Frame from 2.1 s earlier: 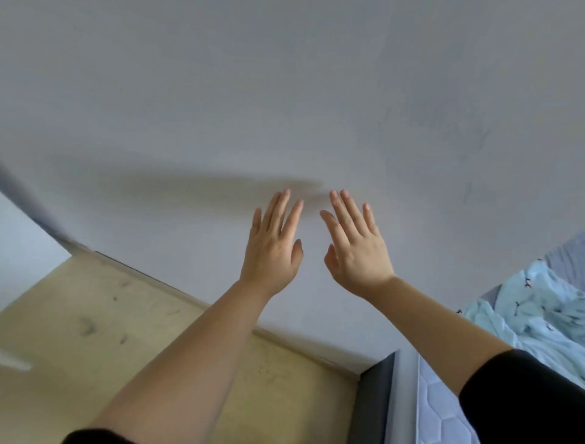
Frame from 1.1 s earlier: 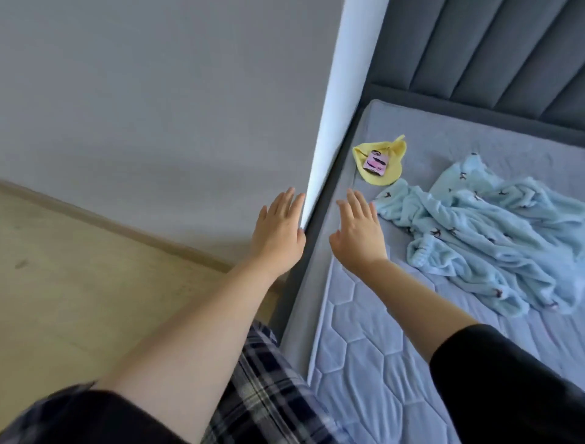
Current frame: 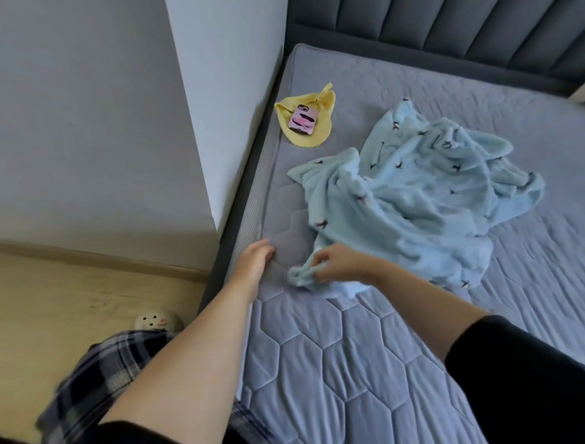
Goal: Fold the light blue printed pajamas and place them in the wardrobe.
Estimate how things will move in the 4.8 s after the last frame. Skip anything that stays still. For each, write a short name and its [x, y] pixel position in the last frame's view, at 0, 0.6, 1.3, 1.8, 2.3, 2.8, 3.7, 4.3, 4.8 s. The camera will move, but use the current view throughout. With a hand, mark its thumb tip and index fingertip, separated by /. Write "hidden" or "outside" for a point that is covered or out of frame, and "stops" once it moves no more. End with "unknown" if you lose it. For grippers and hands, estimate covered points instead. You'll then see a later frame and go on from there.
light blue printed pajama pants: [388, 224] [337, 242] [275, 278] [269, 290] [256, 288] [297, 275] [293, 283] [299, 301] [297, 309]
left hand: [272, 249]/[275, 240] [239, 235]/[252, 233] [229, 252]/[234, 243] [197, 240]/[217, 251] [219, 257]/[226, 255] [251, 332]/[252, 315] [237, 289]/[241, 293] [238, 276]/[242, 265] [260, 295]/[268, 285]
right hand: [309, 275]/[311, 278] [302, 211]/[296, 216] [283, 248]/[290, 230] [286, 291]/[264, 282] [288, 260]/[285, 266] [311, 223]/[330, 186] [307, 311]/[311, 301] [283, 288]/[285, 277] [293, 308]/[281, 298]

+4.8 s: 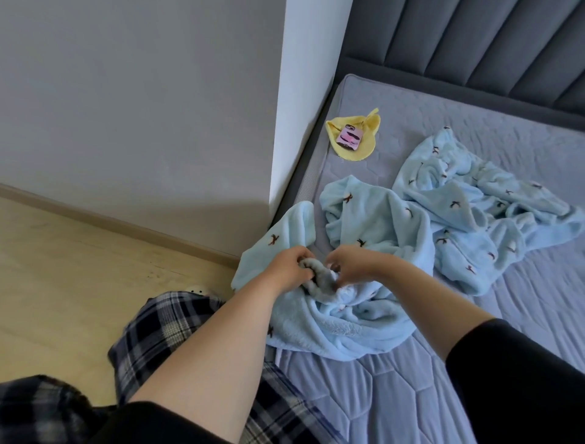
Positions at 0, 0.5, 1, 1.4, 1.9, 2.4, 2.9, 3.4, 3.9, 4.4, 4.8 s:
light blue printed pajama pants: [343, 279] [330, 277] [142, 77] outside hidden outside outside outside outside hidden hidden
left hand: [307, 271]/[314, 264] [279, 185]/[282, 191] outside unknown
right hand: [335, 286]/[324, 277] [310, 170]/[310, 172] outside unknown

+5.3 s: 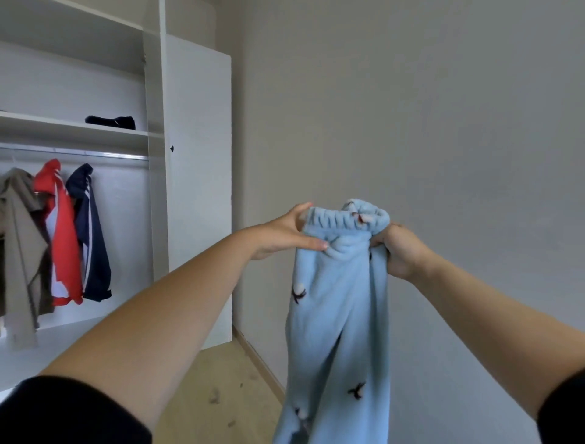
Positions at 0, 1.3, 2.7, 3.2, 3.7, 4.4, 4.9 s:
light blue printed pajama pants: [338, 325] [341, 331] [528, 265] outside outside outside hidden
left hand: [326, 247]/[320, 210] [337, 290]/[335, 263] [577, 119]/[542, 100] outside outside outside unknown
right hand: [357, 235]/[350, 227] [365, 222]/[361, 221] outside unknown

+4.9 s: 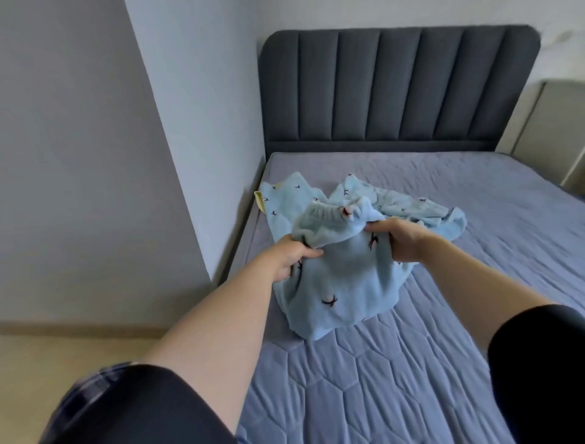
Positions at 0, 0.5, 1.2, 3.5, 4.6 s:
light blue printed pajama pants: [329, 261] [324, 289] [314, 280] [293, 299] [293, 300]
left hand: [320, 256]/[320, 246] [326, 342]/[338, 343] [301, 307]/[301, 303] [260, 319]/[266, 322] [263, 299]/[249, 317]
right hand: [358, 231]/[349, 235] [357, 328]/[344, 327] [328, 287]/[340, 298] [303, 277]/[296, 277] [332, 284]/[345, 309]

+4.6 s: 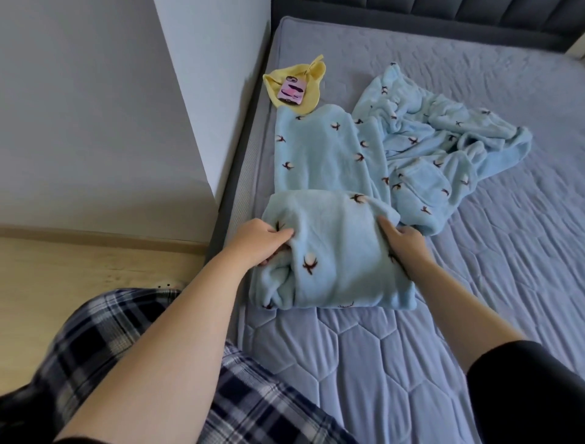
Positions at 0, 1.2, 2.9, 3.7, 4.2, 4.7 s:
light blue printed pajama pants: [331, 233] [332, 233] [350, 269] [353, 249] [319, 271] [315, 266]
left hand: [293, 229]/[276, 251] [325, 265]/[323, 229] [268, 249]/[277, 251] [311, 242]/[290, 223] [273, 226]/[272, 228] [255, 202]/[251, 225]
right hand: [379, 215]/[387, 245] [354, 203]/[356, 178] [372, 234]/[355, 241] [364, 185]/[364, 189] [330, 206]/[328, 226] [350, 218]/[341, 232]

